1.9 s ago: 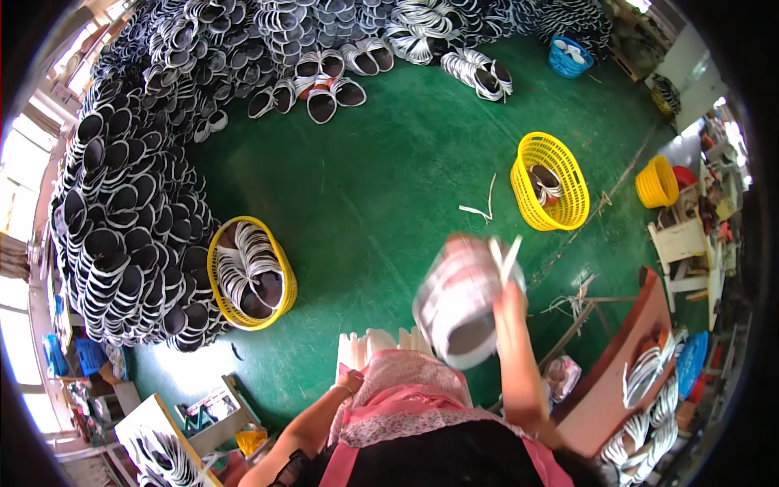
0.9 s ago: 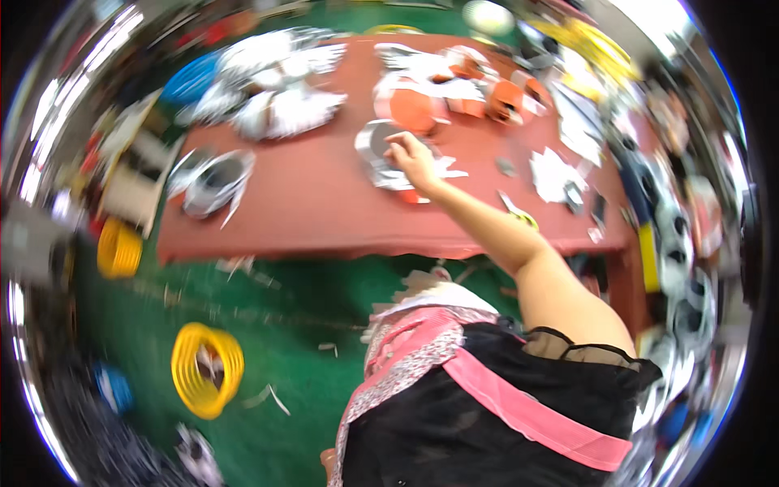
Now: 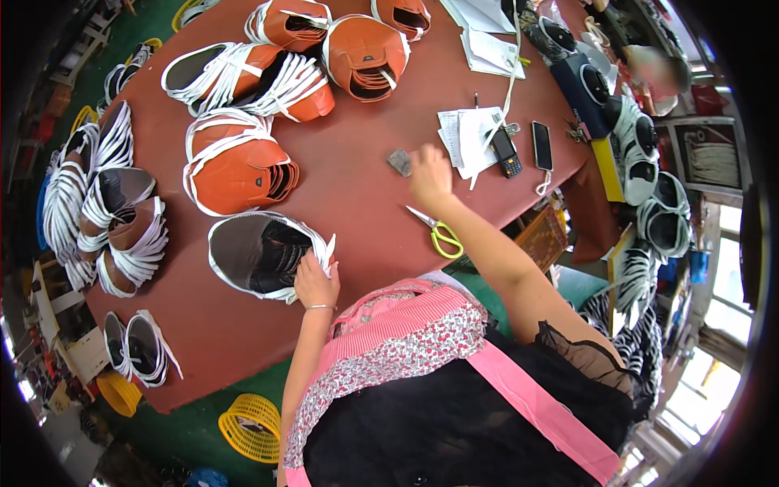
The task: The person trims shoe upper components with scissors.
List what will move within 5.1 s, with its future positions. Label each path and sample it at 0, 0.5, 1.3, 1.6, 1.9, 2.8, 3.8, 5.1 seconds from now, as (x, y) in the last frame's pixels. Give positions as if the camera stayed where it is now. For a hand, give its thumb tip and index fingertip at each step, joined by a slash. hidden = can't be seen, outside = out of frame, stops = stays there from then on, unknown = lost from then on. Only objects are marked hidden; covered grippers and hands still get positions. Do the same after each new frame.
thin stack of orange shoe uppers: (268, 256) (269, 255) (268, 248) (268, 248) (268, 248) (268, 248) (268, 248) (296, 302)
white tying strip: (324, 256) (320, 254) hidden hidden hidden (313, 273) (314, 288) (342, 304)
clipped stack of paper slips: (469, 138) (476, 140) (484, 130) (489, 133) (490, 134) (476, 138) stops
left hand: (335, 265)/(311, 250) (334, 262)/(311, 250) (458, 165)/(472, 145) (469, 169)/(475, 143) (472, 172)/(478, 149) (422, 201)/(424, 174) (294, 309)/(310, 299) (268, 318)/(270, 297)
right hand: (415, 176)/(415, 160) (485, 162)/(497, 143) (500, 154)/(509, 143) (502, 160)/(512, 147) (502, 160)/(511, 147) (444, 183)/(450, 162) (346, 265)/(341, 261) (368, 285)/(366, 289)

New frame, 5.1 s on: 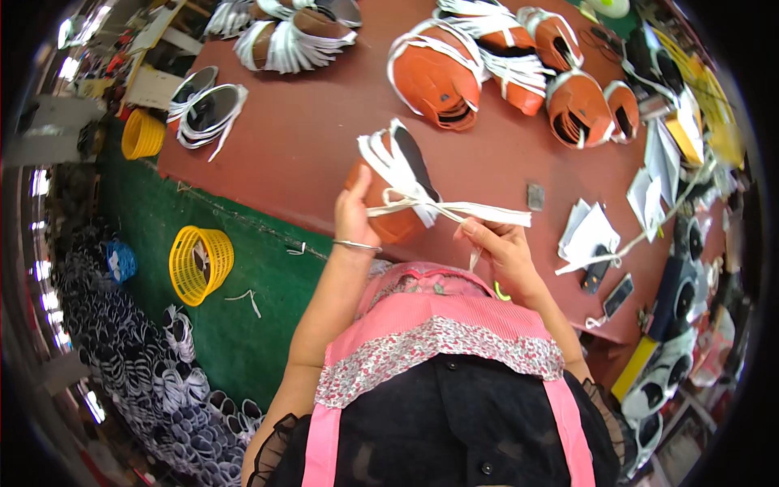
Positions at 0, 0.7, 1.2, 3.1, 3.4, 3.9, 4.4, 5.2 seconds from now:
thin stack of orange shoe uppers: (396, 183) (402, 176) (423, 168) (341, 143) (431, 202) (442, 195) (441, 197) (427, 198)
white tying strip: (444, 208) (456, 204) (480, 200) (578, 200) (571, 188) (560, 201) stops
left hand: (366, 167)/(380, 160) (375, 162)/(385, 154) (404, 147)/(414, 141) (379, 173)/(370, 167) (434, 253)/(432, 242) (434, 254)/(433, 250) (394, 256)/(390, 244) (397, 269)/(391, 255)
right hand: (470, 220)/(460, 224) (464, 219)/(475, 202) (553, 210)/(547, 233) (684, 241)/(676, 242) (565, 219)/(559, 223) (482, 227)/(480, 225) (468, 223)/(468, 225) (448, 215)/(446, 213)

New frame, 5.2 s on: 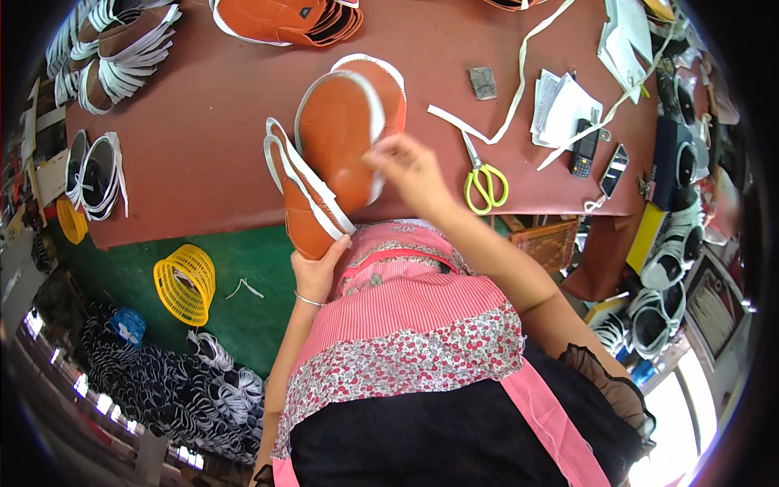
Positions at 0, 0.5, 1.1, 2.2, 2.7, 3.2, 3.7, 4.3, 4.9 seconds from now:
thin stack of orange shoe uppers: (335, 152) (338, 149) (371, 175) (362, 168) (368, 169) (365, 163) (363, 155) (362, 153) (375, 148)
white tying strip: (520, 88) (520, 90) (439, 94) (270, 179) (301, 205) (272, 158) (284, 169) (287, 169) (320, 208)
left hand: (343, 242)/(330, 225) (371, 219)/(361, 212) (301, 195)/(328, 182) (245, 185)/(261, 147) (289, 189)/(302, 197) (267, 192)/(263, 199) (279, 184)/(284, 176) (286, 158)/(293, 151) (380, 96)/(391, 70)
right hand: (372, 159)/(370, 156) (458, 131)/(464, 121) (349, 199)/(357, 196) (304, 218)/(303, 209) (308, 189)/(284, 180) (289, 183)/(291, 181) (287, 175)/(292, 176) (280, 160)/(283, 149) (505, 115)/(503, 102)

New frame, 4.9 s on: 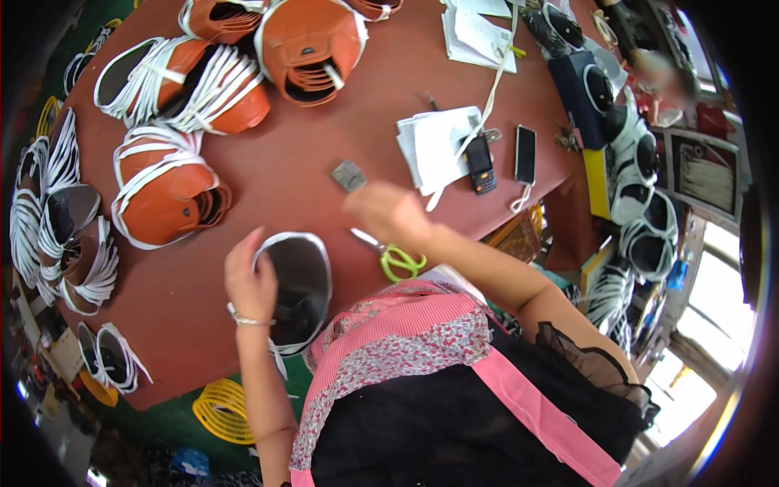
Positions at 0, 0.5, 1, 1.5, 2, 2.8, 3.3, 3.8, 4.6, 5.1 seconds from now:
white tying strip: (275, 353) (247, 324) stops
pen: (433, 103) (433, 103) (423, 101) (427, 102) (453, 55) (463, 145) (468, 141) (471, 132) (464, 134) (503, 132)
left hand: (268, 255)/(264, 231) (434, 178)/(416, 151) (442, 175)/(431, 158) (449, 185)/(450, 166) (464, 191)/(461, 151) (446, 170)/(413, 152) (447, 171)/(418, 150) (441, 177)/(429, 150) (441, 177)/(423, 147) (434, 169)/(407, 139)
right hand: (365, 212)/(355, 205) (476, 108)/(472, 104) (424, 106)/(428, 96) (426, 100)/(419, 96) (447, 80)/(451, 77) (446, 134)/(440, 131) (446, 134)/(444, 126) (449, 131)/(452, 132) (443, 134)/(449, 132) (485, 113)/(483, 106)

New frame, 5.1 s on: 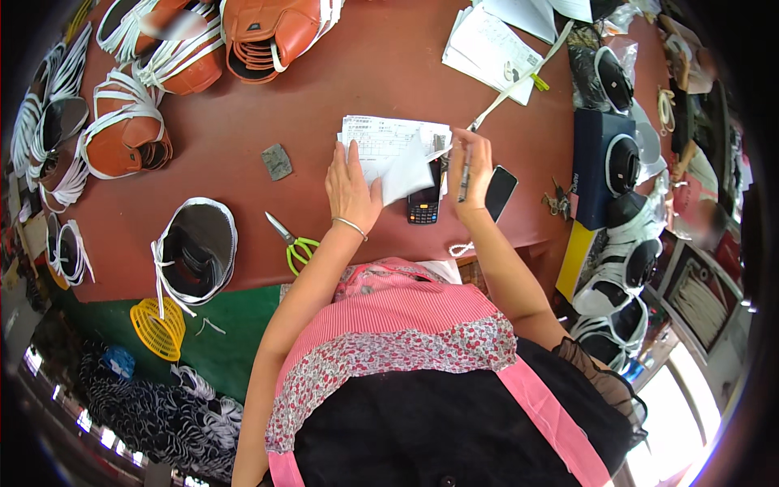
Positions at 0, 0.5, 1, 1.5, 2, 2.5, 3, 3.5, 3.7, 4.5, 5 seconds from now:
thin stack of orange shoe uppers: (196, 251) (196, 251) (196, 251) (196, 251) (196, 251) (196, 251) (196, 251) (196, 251) (196, 251) (201, 248) (222, 239)
white tying strip: (159, 263) (159, 263) (159, 263) (159, 263) (159, 263) (159, 263) (159, 263) (159, 263) (159, 263) (158, 266) (178, 255)
pen: (465, 173) (473, 167) (485, 159) (487, 159) (486, 160) (484, 162) (488, 162) (441, 181) (419, 187) (343, 182) (322, 190)
black handheld keypad scanner: (424, 195) (424, 195) (424, 195) (413, 188) (413, 192) (418, 205) (416, 189) (417, 188) (418, 179) (368, 150) (355, 162)
left hand: (376, 182)/(352, 142) (363, 158)/(362, 123) (365, 144)/(357, 140) (355, 141)/(358, 127) (386, 146)/(372, 138) (400, 157)/(375, 141) (301, 160)/(282, 143) (272, 182)/(253, 174) (273, 218)/(257, 208) (190, 282)/(167, 283) (188, 276)/(169, 254)
right hand: (457, 143)/(458, 134) (461, 167)/(465, 169) (448, 168)/(457, 165) (451, 168)/(454, 164) (452, 168)/(455, 163) (450, 170)/(454, 165) (459, 164)/(479, 160) (427, 186)/(447, 178) (402, 203)/(437, 181) (371, 162)/(368, 162) (334, 181)/(354, 180)

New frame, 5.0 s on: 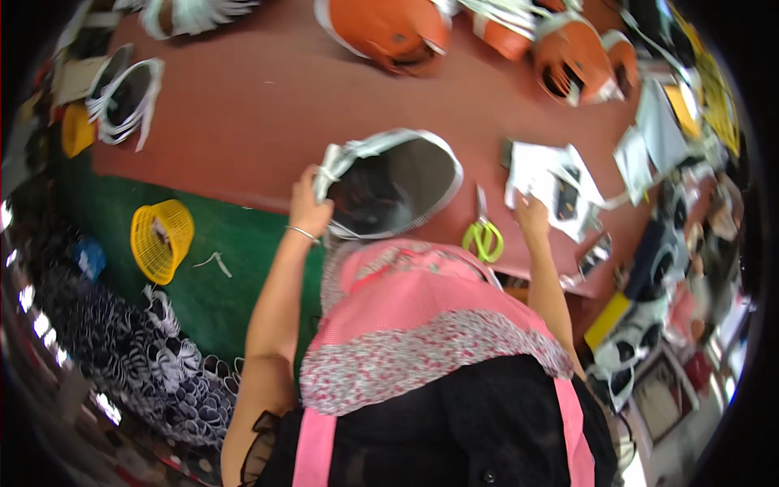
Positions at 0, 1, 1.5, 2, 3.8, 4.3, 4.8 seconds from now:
thin stack of orange shoe uppers: (392, 184) (217, 85) (141, 75) stops
white tying strip: (327, 172) (157, 102) (156, 95) stops
pen: (523, 198) (492, 174) (485, 42) (513, 119) (579, 152) stops
thick stack of orange shoe uppers: (385, 29) (385, 29) (385, 29) outside (457, 174) (447, 170) (412, 124)
white tying strip: outside outside outside outside (444, 174) (526, 206) (650, 239)
left hand: (331, 200)/(317, 164) (159, 126)/(148, 127) (361, 85)/(367, 65) (434, 70)/(414, 38) (364, 151)/(417, 153) (370, 158)/(415, 155) (420, 238)/(404, 217)
right hand: (521, 195)/(527, 201) (493, 181)/(496, 185) (473, 62)/(472, 58) (508, 134)/(515, 128) (450, 183)/(469, 187) (520, 213)/(529, 227) (695, 259)/(697, 248)

